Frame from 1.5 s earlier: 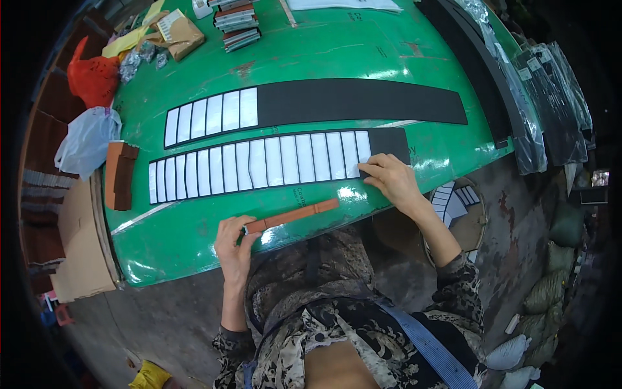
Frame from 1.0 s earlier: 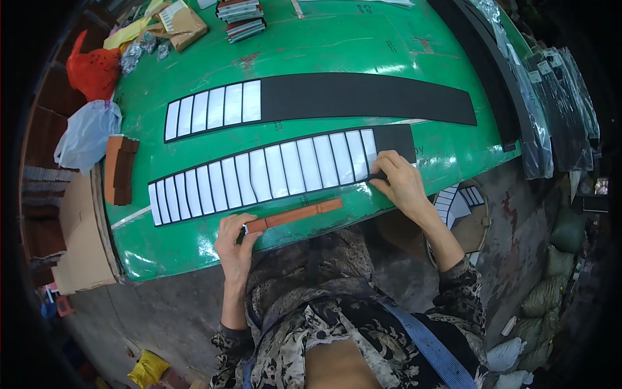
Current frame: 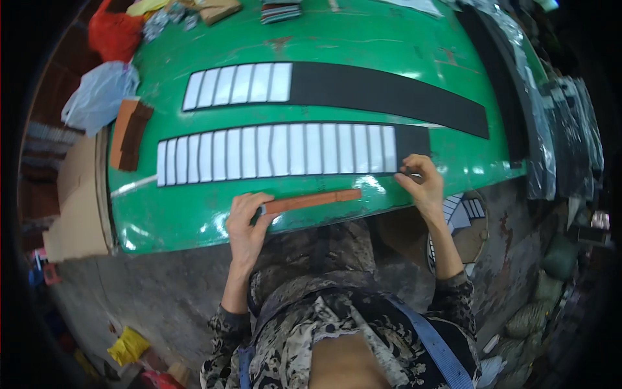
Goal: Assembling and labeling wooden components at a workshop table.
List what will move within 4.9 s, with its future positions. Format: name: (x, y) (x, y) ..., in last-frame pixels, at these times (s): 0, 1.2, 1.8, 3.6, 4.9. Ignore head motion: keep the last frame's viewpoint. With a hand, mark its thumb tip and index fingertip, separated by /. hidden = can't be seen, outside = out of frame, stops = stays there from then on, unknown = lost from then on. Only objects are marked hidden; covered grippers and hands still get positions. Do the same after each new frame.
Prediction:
small black foam pad: (412, 174) (306, 206) (317, 209) (283, 208) (288, 205)
left hand: (276, 214)/(269, 198) (289, 217)/(279, 198) (289, 216)/(279, 198) unknown
right hand: (397, 177)/(406, 167) (310, 215)/(317, 200) (318, 211)/(325, 201) (293, 219)/(290, 202) (296, 215)/(290, 191)

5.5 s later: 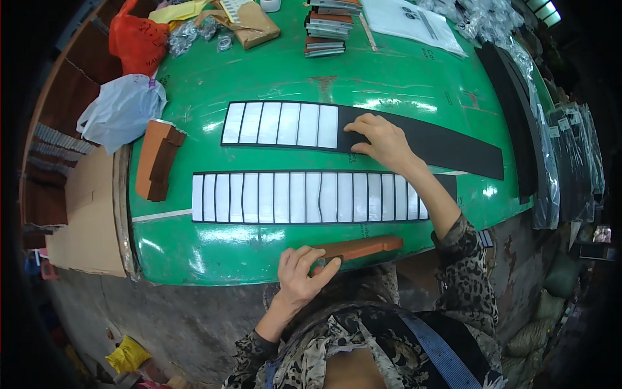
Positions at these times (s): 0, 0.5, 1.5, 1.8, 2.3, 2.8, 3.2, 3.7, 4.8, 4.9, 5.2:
foam pad strip, mostly black: (369, 132) (367, 134) (366, 134) (365, 136) (365, 147) (368, 146) (375, 147) (374, 148) (373, 131) stops
small black foam pad: hidden hidden hidden hidden hidden hidden hidden (361, 113) (364, 174) (363, 180) (368, 232)
left hand: (319, 265)/(337, 258) (317, 258)/(321, 238) (326, 162)/(329, 144) (326, 158)/(331, 146) (328, 124)/(334, 106) (339, 110)/(341, 103) (356, 110)/(355, 95) (353, 109)/(354, 95) (355, 172)/(350, 169) (353, 178)/(345, 175) (352, 229)/(350, 230)
right hand: (357, 149)/(350, 131) (351, 153)/(337, 143) (350, 154)/(337, 130) (351, 129)/(347, 106) (353, 109)/(355, 106) (368, 104)/(368, 100) (370, 110)/(369, 103) (364, 118)/(364, 111) (390, 169)/(401, 144) (395, 172)/(409, 148) (372, 240)/(381, 231)

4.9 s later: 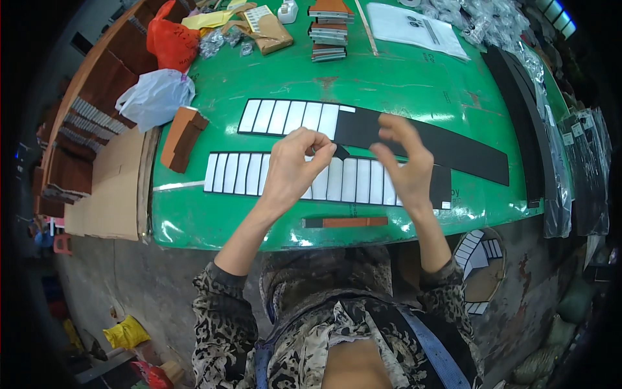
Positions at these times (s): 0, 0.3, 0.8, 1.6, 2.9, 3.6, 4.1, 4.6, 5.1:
small black foam pad: (341, 153) (346, 200) (398, 193) (382, 228) (379, 226) (376, 219) hidden hidden hidden
left hand: (332, 150)/(326, 148) (332, 197)/(331, 200) (316, 211)/(311, 190) (360, 250)/(365, 230) (359, 249)/(366, 230) (355, 243)/(362, 222) (352, 237)/(367, 222) (354, 235)/(365, 218) (357, 240)/(373, 225)
right hand: (372, 148)/(383, 125) (351, 210)/(355, 197) (398, 206)/(404, 191) (391, 233)/(389, 219) (388, 231)/(385, 217) (391, 233)/(395, 211) (380, 235)/(377, 215) (379, 238)/(373, 214) (382, 238)/(383, 214)

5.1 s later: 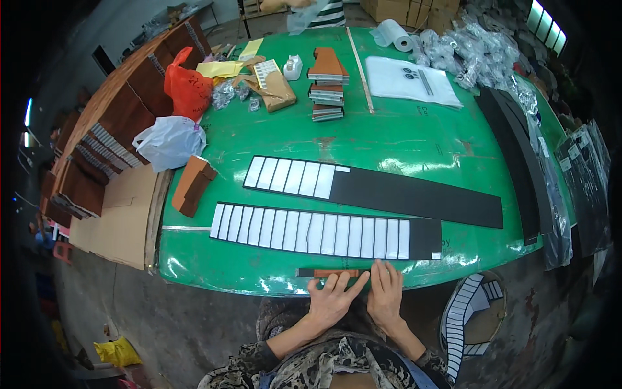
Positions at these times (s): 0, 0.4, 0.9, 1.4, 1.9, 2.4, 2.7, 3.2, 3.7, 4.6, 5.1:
brown wooden piece with metal end: (335, 272) (337, 265) (340, 269) (331, 131) (331, 58) (330, 58) (325, 61) stops
small black foam pad: (306, 272) (308, 260) (304, 256) hidden hidden hidden hidden hidden hidden hidden hidden
small black foam pad: hidden (369, 264) (375, 252) (327, 98) hidden hidden hidden hidden hidden hidden hidden
left hand: (349, 290)/(364, 275) (345, 298)/(360, 287) (303, 267)/(303, 252) (316, 181)/(318, 173) (297, 220)/(302, 213) (301, 228)/(305, 221) (298, 245)/(301, 241) (292, 282)/(295, 277) (285, 299)/(288, 294) (202, 194)/(184, 174) (185, 183)/(185, 185)
right hand: (374, 288)/(374, 265) (374, 281)/(385, 258) (381, 267)/(382, 253) (348, 164)/(359, 142) (347, 63)/(348, 61) (348, 64)/(350, 63) (355, 91)/(355, 85) (382, 258)/(377, 252) (372, 281)/(367, 275) (346, 270)/(336, 285) (339, 274)/(333, 286)

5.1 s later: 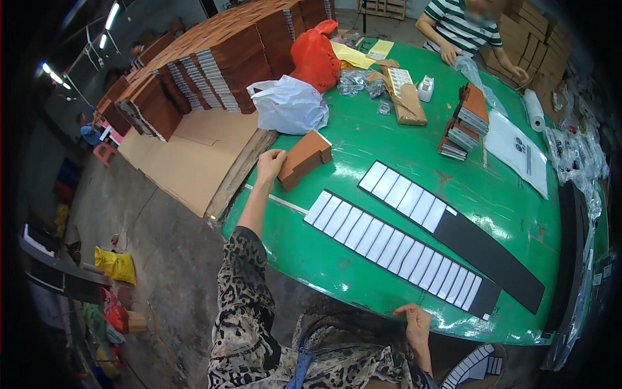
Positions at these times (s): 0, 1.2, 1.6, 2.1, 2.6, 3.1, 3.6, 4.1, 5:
brown wooden piece with metal end: (300, 155) (386, 275) (409, 304) (412, 313) (411, 316) (412, 317) (416, 317) (412, 322) (410, 320)
foam pad strip, mostly white cells: (398, 251) (398, 251) (398, 251) (398, 251) (411, 267) (410, 263) (408, 258) (408, 262) (404, 267)
left hand: (285, 153)/(283, 154) (373, 288)/(368, 256) (364, 296)/(369, 270) (373, 300)/(384, 292) (375, 300)/(383, 294) (380, 304)/(382, 294) (378, 304)/(387, 296) (373, 309)/(385, 306) (372, 308)/(385, 305)
right hand: (410, 304)/(396, 312) (383, 318)/(408, 290) (410, 323)/(416, 309) (483, 307)/(484, 306) (484, 323)/(487, 319) (466, 315)/(478, 317) (468, 315)/(480, 319) (476, 309)/(485, 311) (479, 310)/(485, 307)

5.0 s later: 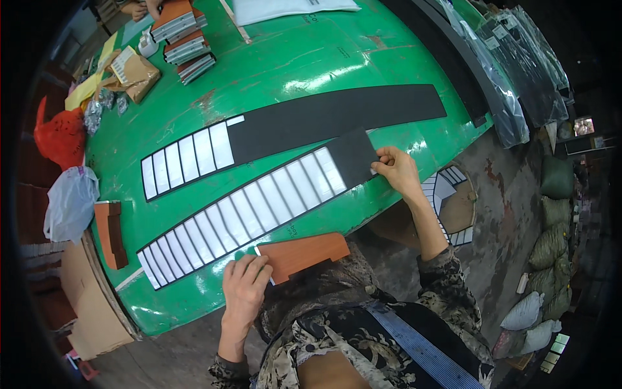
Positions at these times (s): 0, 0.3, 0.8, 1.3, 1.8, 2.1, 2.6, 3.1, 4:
foam pad strip, mostly white cells: (258, 206) (255, 207) (246, 200) (234, 194) (239, 194) (238, 194) (239, 193) (235, 191) (235, 191)
small black foam pad: hidden hidden hidden hidden hidden (341, 187) (334, 185) (332, 229) (328, 301)
left hand: (263, 278)/(267, 267) (333, 214)/(337, 191) (334, 201)/(334, 179) (340, 190)/(332, 190) (344, 193)/(334, 188) (343, 192)/(330, 189) (325, 183)/(326, 185) (322, 235)/(327, 223) (316, 313)/(321, 309)
right hand: (375, 165)/(380, 156) (364, 172)/(374, 151) (361, 178)/(350, 171) (347, 184)/(338, 178) (349, 181)/(345, 177) (350, 182)/(345, 178) (357, 177)/(352, 168) (341, 234)/(331, 229) (333, 307)/(325, 297)

